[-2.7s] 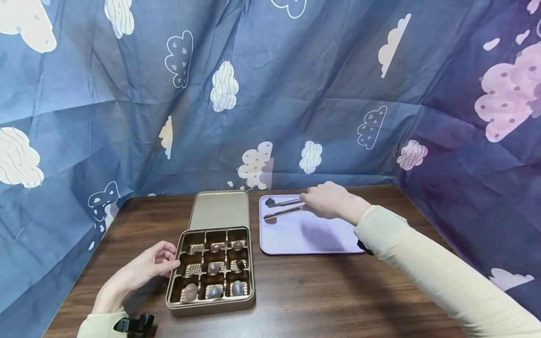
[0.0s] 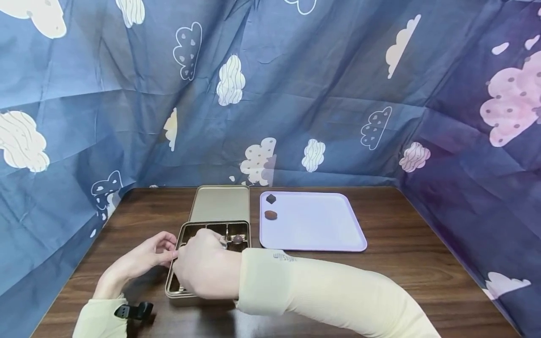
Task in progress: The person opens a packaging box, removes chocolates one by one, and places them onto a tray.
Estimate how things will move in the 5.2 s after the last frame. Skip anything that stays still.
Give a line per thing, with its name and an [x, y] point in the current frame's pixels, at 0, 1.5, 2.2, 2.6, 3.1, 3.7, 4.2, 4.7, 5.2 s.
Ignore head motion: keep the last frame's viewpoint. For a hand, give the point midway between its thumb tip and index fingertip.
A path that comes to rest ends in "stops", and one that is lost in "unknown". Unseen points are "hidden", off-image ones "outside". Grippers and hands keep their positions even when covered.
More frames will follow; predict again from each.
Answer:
metal tongs: hidden [272, 219] [302, 235] [302, 238] [302, 238] [308, 234] [307, 225] [295, 214] [269, 218]
oval milk chocolate: hidden [238, 220] [272, 230] [272, 235] stops
right hand: [199, 272] [301, 223] [326, 241] [323, 242] [323, 242] [327, 237] [328, 232] [315, 224] [291, 222]

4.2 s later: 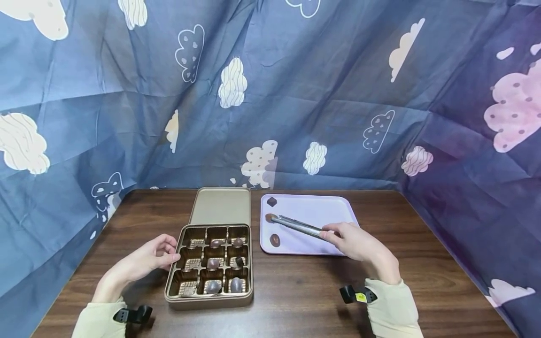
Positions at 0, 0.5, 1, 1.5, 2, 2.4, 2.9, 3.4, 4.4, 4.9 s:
metal tongs: [308, 229] [296, 218] [269, 221] [242, 232] [234, 228] [233, 232] [235, 220] [262, 195] [325, 196] [325, 196]
oval milk chocolate: [216, 244] [216, 244] [216, 244] [216, 244] [216, 244] [216, 243] [214, 232] [239, 207] [301, 202] [303, 202]
right hand: [329, 237] [316, 228] [292, 226] [268, 229] [253, 223] [249, 224] [257, 217] [286, 197] [341, 197] [342, 198]

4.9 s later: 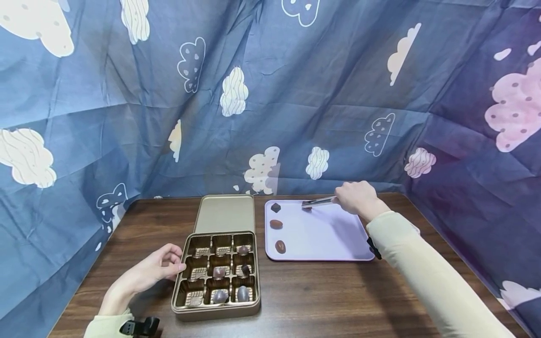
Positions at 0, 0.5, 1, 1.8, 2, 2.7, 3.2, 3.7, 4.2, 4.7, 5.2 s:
metal tongs: [328, 200] [326, 200] [324, 196] [295, 203] [285, 208] [248, 242] [243, 254] [238, 254] [234, 256] [240, 247] [270, 202]
square milk chocolate: [219, 272] [219, 272] [219, 272] [219, 272] [219, 272] [219, 272] [219, 272] [219, 272] [218, 270] [220, 259] [243, 215]
right hand: [345, 201] [343, 201] [342, 199] [318, 204] [307, 207] [273, 235] [267, 245] [256, 249] [252, 250] [264, 240] [294, 200]

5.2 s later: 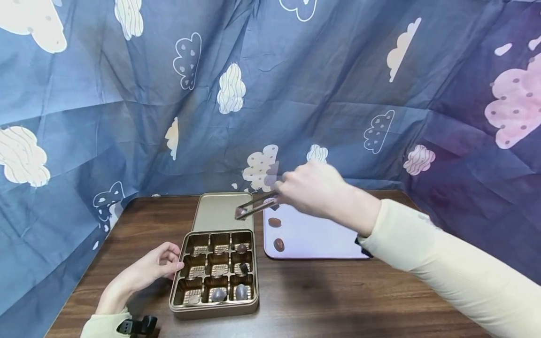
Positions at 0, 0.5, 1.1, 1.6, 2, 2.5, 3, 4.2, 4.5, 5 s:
metal tongs: [267, 201] [307, 192] [331, 210] [333, 215] [329, 217] [331, 216] [323, 220] [251, 265] [242, 270] [233, 279]
square milk chocolate: [240, 213] [278, 201] [304, 216] [306, 220] stops
right hand: [292, 198] [333, 191] [357, 211] [355, 218] [350, 218] [353, 218] [345, 221] [279, 257] [268, 261] [257, 273]

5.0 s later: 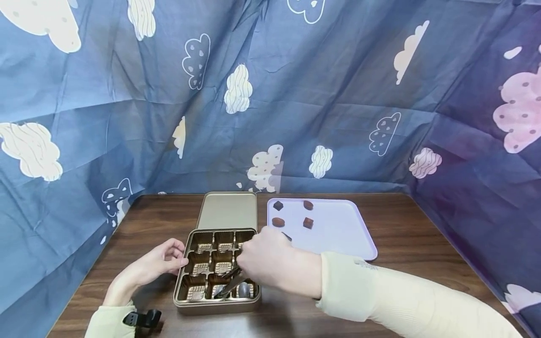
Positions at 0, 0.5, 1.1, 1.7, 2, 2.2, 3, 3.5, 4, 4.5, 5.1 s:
metal tongs: [237, 276] [218, 286] [233, 264] [277, 247] [312, 243] [334, 236] [349, 235] [346, 241] [345, 244] [345, 245] [328, 240]
square dark chocolate: [221, 292] [219, 284] [217, 274] [243, 254] [271, 240] [293, 228] [312, 228] [313, 237] [314, 242] stops
right hand: [260, 270] [240, 273] [258, 253] [310, 245] [348, 247] [364, 245] [372, 238] [370, 245] [368, 246] [367, 245] [348, 241]

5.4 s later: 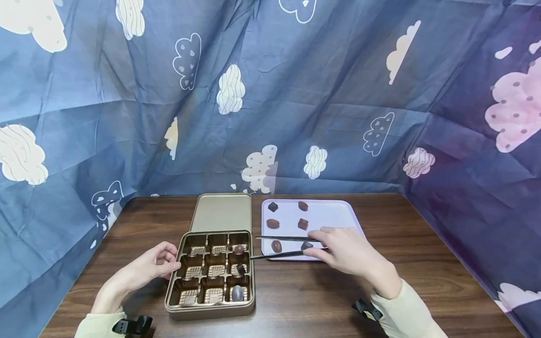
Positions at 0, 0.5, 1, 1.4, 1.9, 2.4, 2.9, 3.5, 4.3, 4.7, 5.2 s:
metal tongs: [293, 246] [262, 243] [254, 237] [250, 237] [244, 243] [251, 227] [282, 204] [337, 196] [355, 200] stops
rounded milk chocolate: [238, 249] [238, 249] [238, 249] [238, 249] [238, 248] [236, 235] [261, 212] [313, 198] [334, 204] stops
right hand: [316, 245] [288, 243] [277, 235] [267, 234] [258, 228] [272, 220] [305, 202] [359, 196] [377, 202] stops

